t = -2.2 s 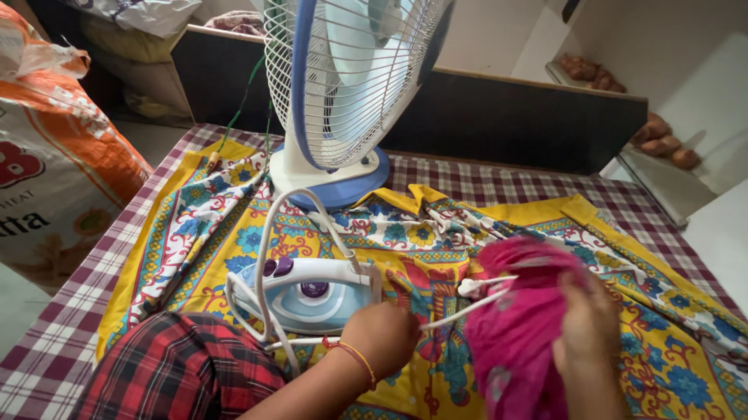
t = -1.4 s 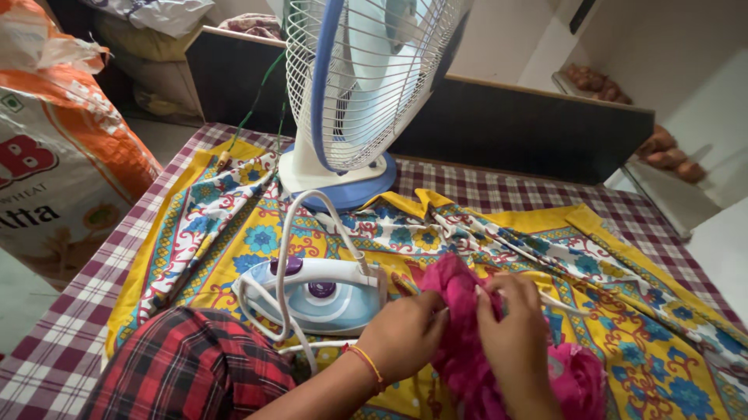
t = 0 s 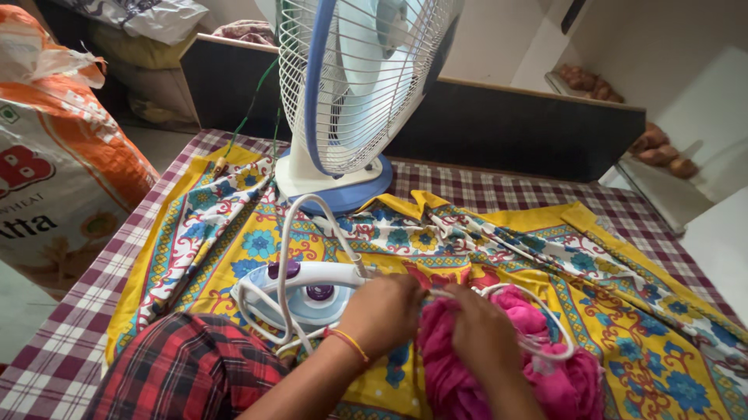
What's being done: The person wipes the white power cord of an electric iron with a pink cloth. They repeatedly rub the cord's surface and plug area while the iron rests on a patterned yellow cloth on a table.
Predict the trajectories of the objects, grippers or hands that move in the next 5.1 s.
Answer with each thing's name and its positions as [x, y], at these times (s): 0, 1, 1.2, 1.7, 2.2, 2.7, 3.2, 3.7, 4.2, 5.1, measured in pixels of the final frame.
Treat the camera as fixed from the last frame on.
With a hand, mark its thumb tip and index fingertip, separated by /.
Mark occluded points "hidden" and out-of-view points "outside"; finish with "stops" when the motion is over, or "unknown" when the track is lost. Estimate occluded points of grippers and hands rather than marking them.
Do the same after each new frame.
pink cloth: [520, 359] [531, 363] [523, 355] [524, 354] [499, 361] [494, 365] [513, 359] [530, 373] [510, 373] [507, 373]
white iron power cord: [430, 293] [431, 289] [399, 301] [382, 269] [438, 297] [414, 251] [433, 285] [402, 371] [478, 320] [459, 331]
left hand: [422, 293]/[410, 297] [420, 307]/[413, 300] [372, 344]/[354, 326] [333, 279]/[328, 284] [436, 311]/[422, 316] [397, 248]/[388, 268] [429, 296]/[412, 315] [468, 340]/[451, 355] [474, 326]/[458, 359] [448, 346]/[439, 341]
right hand: [460, 309]/[450, 288] [475, 301]/[461, 273] [471, 302]/[460, 278] [454, 304]/[445, 277] [488, 287]/[497, 264] [494, 291]/[509, 278] [529, 279]/[521, 266] [483, 304]/[471, 314] [578, 291]/[539, 299] [504, 313]/[506, 290]

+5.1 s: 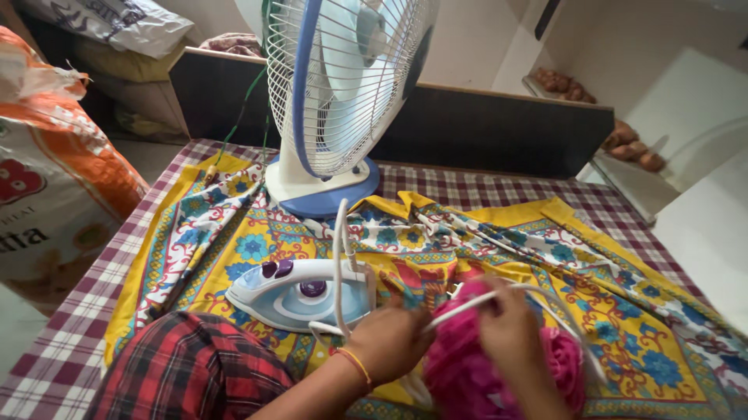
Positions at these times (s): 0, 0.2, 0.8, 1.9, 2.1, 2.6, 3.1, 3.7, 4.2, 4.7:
pink cloth: [485, 356] [511, 343] [512, 348] [514, 349] [510, 347] [483, 348] [542, 346] [507, 349] [492, 347] [502, 347]
white iron power cord: [439, 318] [438, 324] [418, 308] [425, 294] [422, 298] [431, 306] [475, 318] [456, 280] [459, 303] [425, 285]
left hand: [429, 333]/[421, 329] [411, 339]/[405, 340] [413, 316]/[403, 322] [420, 303]/[407, 309] [421, 302]/[411, 306] [434, 340]/[429, 336] [426, 338]/[422, 329] [425, 315]/[417, 309] [427, 308]/[423, 317] [413, 296]/[408, 302]
right hand: [481, 300]/[482, 279] [547, 277]/[561, 264] [432, 310]/[425, 287] [442, 302]/[442, 283] [437, 305]/[436, 284] [485, 286]/[485, 273] [629, 286]/[642, 278] [439, 321]/[425, 288] [503, 298]/[506, 283] [439, 314]/[433, 275]

